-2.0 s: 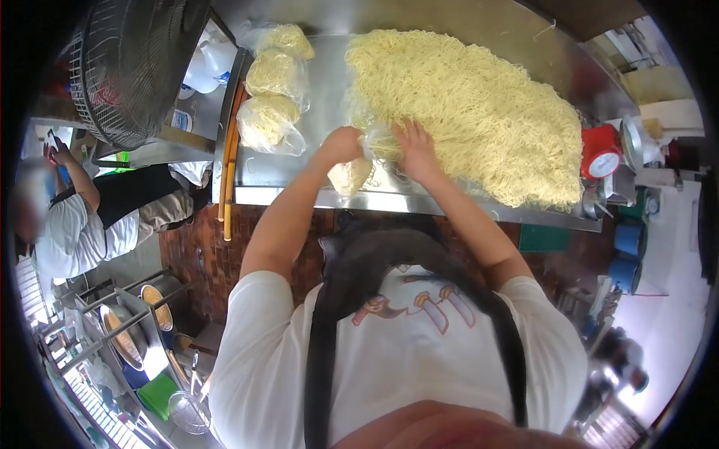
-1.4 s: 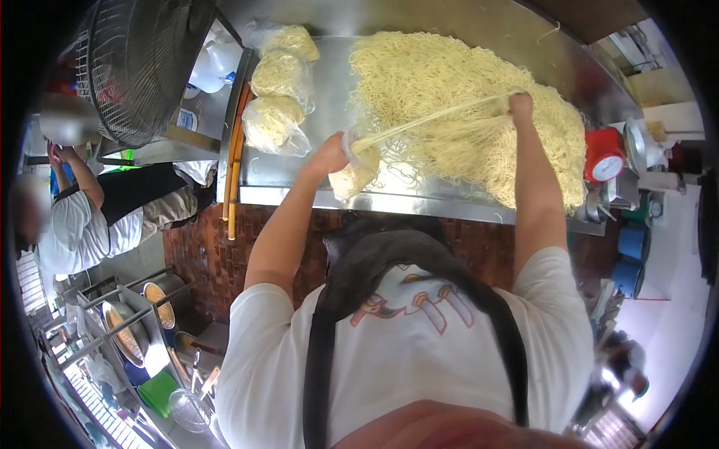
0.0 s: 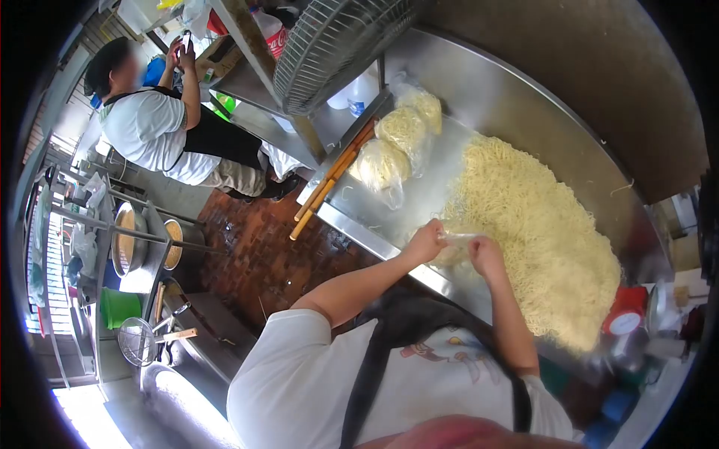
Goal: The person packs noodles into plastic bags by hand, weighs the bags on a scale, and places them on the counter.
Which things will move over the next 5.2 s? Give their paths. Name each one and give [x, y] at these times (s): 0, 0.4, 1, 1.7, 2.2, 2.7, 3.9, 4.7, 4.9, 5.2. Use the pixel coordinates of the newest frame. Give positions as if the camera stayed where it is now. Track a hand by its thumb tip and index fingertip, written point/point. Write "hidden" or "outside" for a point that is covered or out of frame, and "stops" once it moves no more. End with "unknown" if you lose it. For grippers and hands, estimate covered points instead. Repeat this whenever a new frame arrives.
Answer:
clear plastic bag of noodles: [452, 250] [451, 246] [440, 238] [468, 258] [479, 284] [451, 255] [420, 232] stops
left hand: [449, 234]/[441, 230] [459, 232]/[460, 225] [456, 251]/[453, 245] [473, 228]/[474, 232] [477, 274]/[473, 271] [449, 235]/[448, 229] [376, 222]/[376, 222] [381, 249]/[395, 231] [383, 251]/[389, 241] [386, 251]/[386, 246]
right hand: [465, 250]/[472, 241] [466, 244]/[469, 243] [559, 205]/[556, 199] [501, 259]/[500, 252] [509, 290]/[502, 286] [481, 265]/[477, 261] [433, 252]/[439, 240] [429, 245]/[434, 238] stops

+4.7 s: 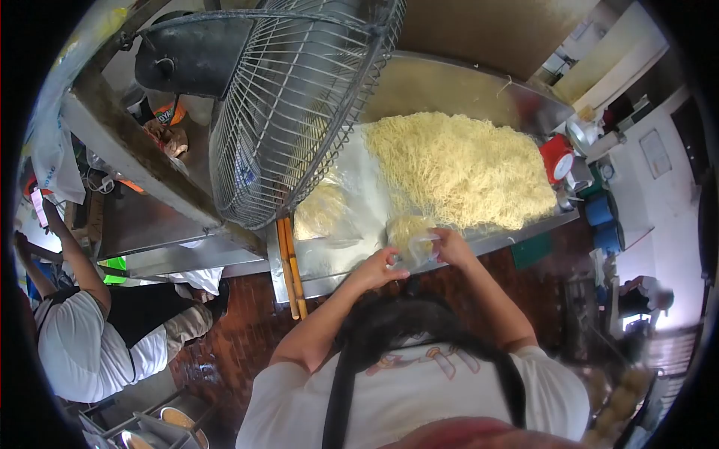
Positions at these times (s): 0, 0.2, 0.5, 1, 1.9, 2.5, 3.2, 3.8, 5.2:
left hand: [405, 275]/[396, 253] [404, 276]/[396, 264] [407, 273]/[399, 270] stops

